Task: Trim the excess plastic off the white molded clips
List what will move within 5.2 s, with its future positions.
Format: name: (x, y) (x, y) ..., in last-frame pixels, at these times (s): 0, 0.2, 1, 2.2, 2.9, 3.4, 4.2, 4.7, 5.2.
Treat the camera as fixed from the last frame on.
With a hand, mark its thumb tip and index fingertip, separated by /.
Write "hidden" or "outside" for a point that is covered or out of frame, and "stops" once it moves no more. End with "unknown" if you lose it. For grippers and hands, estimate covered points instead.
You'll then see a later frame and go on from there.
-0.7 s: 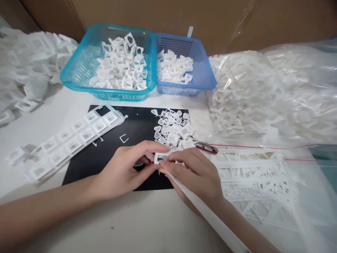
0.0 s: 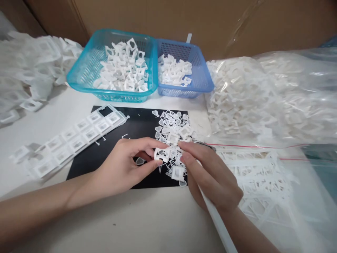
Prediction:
long white-handled craft knife: (256, 191) (277, 185) (218, 191) (217, 198) (182, 209) (223, 185) (183, 206) (234, 191) (238, 164)
white square molded clip: (162, 155) (159, 156) (155, 161) (161, 162) (161, 160) (163, 157) (161, 159) (158, 146) (156, 150)
left hand: (159, 160)/(166, 150) (161, 162)/(164, 148) (168, 173)/(168, 154) (157, 155)/(164, 148) (157, 161)/(167, 155) (157, 155)/(160, 147) (156, 157)/(162, 151) (155, 151)/(159, 135) (167, 156)/(169, 149)

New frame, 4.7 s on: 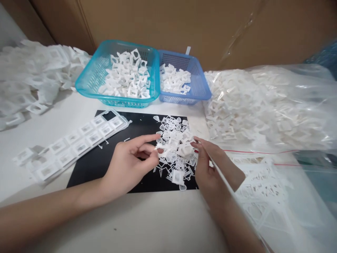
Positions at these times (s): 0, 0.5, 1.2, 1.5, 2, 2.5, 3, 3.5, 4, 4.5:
long white-handled craft knife: (232, 193) (234, 167) (225, 177) (223, 180) (220, 200) (243, 188) (241, 170) (253, 177) (253, 191) (235, 190)
white square molded clip: (160, 150) (158, 154) (156, 154) (156, 155) (158, 158) (157, 161) (130, 90) hidden hidden hidden
white square molded clip: (173, 145) (173, 145) (173, 145) (173, 145) (173, 145) (173, 145) (173, 145) (174, 143) (171, 149) (170, 152)
left hand: (157, 154)/(160, 140) (169, 160)/(170, 153) (168, 159)/(164, 153) (168, 159)/(161, 149) (169, 163)/(162, 152) (170, 166)/(165, 163) (138, 91)/(135, 84) (175, 151)/(177, 141) (173, 154)/(175, 144) (172, 158)/(174, 147)
right hand: (199, 148)/(196, 140) (192, 151)/(192, 152) (177, 163)/(177, 162) (173, 162)/(170, 161) (175, 164)/(168, 160) (186, 154)/(183, 148) (198, 145)/(195, 146) (201, 151)/(199, 148) (190, 162)/(190, 166) (182, 162)/(179, 165)

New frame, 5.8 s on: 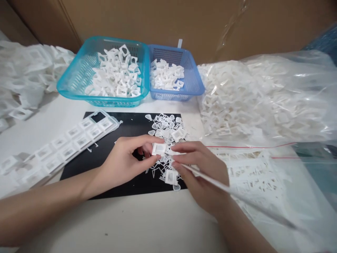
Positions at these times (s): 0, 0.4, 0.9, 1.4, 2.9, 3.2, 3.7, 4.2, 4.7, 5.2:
long white-handled craft knife: (232, 192) (211, 205) (196, 210) (300, 194) (216, 194) (218, 187) (213, 190) (209, 203) (191, 220) (192, 216)
white square molded clip: (159, 150) (161, 153) (158, 154) (155, 152) (155, 144) (163, 149) (157, 155) (157, 160) stops
left hand: (158, 154)/(163, 144) (158, 158)/(168, 149) (159, 158)/(166, 149) (159, 158)/(160, 150) (157, 147)/(165, 136) (157, 150)/(166, 139) (148, 154)/(163, 141) (150, 157)/(165, 148) (150, 160)/(163, 150) (152, 160)/(163, 151)
right hand: (176, 158)/(173, 162) (168, 163)/(163, 167) (164, 165)/(157, 164) (239, 150)/(254, 145) (164, 173)/(163, 170) (169, 169)/(167, 169) (167, 165)/(165, 162) (166, 169)/(160, 165) (164, 169)/(152, 166) (165, 164)/(154, 157)

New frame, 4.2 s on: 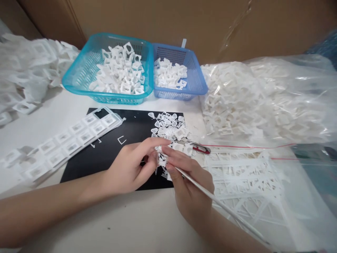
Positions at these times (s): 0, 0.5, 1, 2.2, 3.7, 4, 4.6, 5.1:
long white-handled craft knife: (213, 198) (195, 214) (196, 210) (213, 203) (225, 157) (219, 160) (230, 191) (227, 192)
white square molded clip: (161, 156) (160, 156) (160, 156) (160, 153) (158, 149) stops
left hand: (154, 154)/(169, 145) (154, 157)/(167, 147) (155, 156)/(167, 148) (155, 151)/(163, 143) (167, 150)/(154, 149) (165, 152)/(153, 151) (166, 153)/(157, 148) (167, 155)/(162, 151)
right hand: (169, 165)/(165, 161) (167, 165)/(156, 162) (168, 161)/(158, 153) (169, 159)/(160, 155) (187, 149)/(185, 151) (177, 152)/(175, 153) (177, 158)/(168, 155) (178, 152)/(170, 150)

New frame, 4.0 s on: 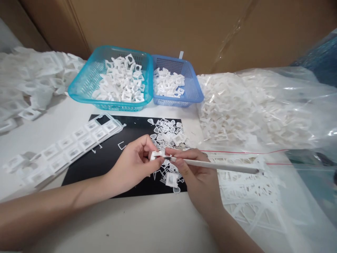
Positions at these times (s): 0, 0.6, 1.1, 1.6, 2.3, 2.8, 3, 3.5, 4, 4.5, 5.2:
long white-handled craft knife: (213, 165) (224, 195) (222, 196) (206, 167) (215, 183) (206, 201) (195, 205) (226, 179) (226, 170) (225, 182) (186, 219)
left hand: (164, 158)/(152, 157) (165, 159)/(156, 154) (166, 160)/(161, 157) (160, 164)/(158, 159) (161, 161)/(159, 159) (160, 162)/(159, 160) (160, 162)/(159, 161) (164, 163)/(161, 161) (166, 162)/(164, 160) (164, 162)/(159, 160) (158, 163)/(157, 160)
right hand: (175, 158)/(173, 159) (175, 164)/(166, 160) (176, 158)/(169, 156) (170, 158)/(168, 160) (171, 166)/(168, 162) (168, 166)/(159, 161) (168, 166)/(158, 161) (184, 152)/(182, 148) (183, 150)/(181, 153) (176, 164)/(175, 163) (163, 174)/(158, 167)

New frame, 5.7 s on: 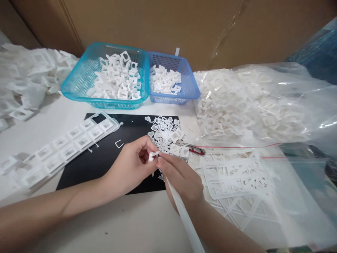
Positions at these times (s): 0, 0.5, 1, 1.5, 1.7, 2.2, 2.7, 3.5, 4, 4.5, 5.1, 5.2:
long white-handled craft knife: (183, 213) (201, 195) (180, 206) (223, 175) (223, 172) (240, 160) (246, 157) (229, 163) (219, 186) (216, 186) (216, 184) (221, 186)
white square molded clip: (153, 156) (153, 156) (154, 157) (158, 156) (160, 156) (123, 92) hidden hidden hidden hidden hidden hidden
white square molded clip: (175, 150) (175, 150) (175, 150) (175, 150) (175, 150) (175, 150) (173, 149) (164, 134) (165, 146) stops
left hand: (156, 160)/(154, 155) (157, 159)/(154, 156) (156, 161)/(156, 157) (168, 157)/(162, 155) (168, 160)/(163, 156) (130, 92)/(128, 88) (176, 158)/(177, 149) (168, 140)/(170, 130) (164, 139)/(168, 156) (163, 141)/(165, 155) (164, 141)/(160, 159) (165, 142)/(159, 160)
right hand: (164, 168)/(154, 160) (165, 162)/(158, 159) (165, 167)/(156, 159) (183, 148)/(180, 147) (179, 149)/(179, 153) (196, 143)/(195, 150) (199, 140)/(199, 141) (188, 146)/(186, 147) (175, 160)/(174, 159) (172, 160)/(171, 160) (173, 158)/(169, 158) (174, 158)/(169, 157)

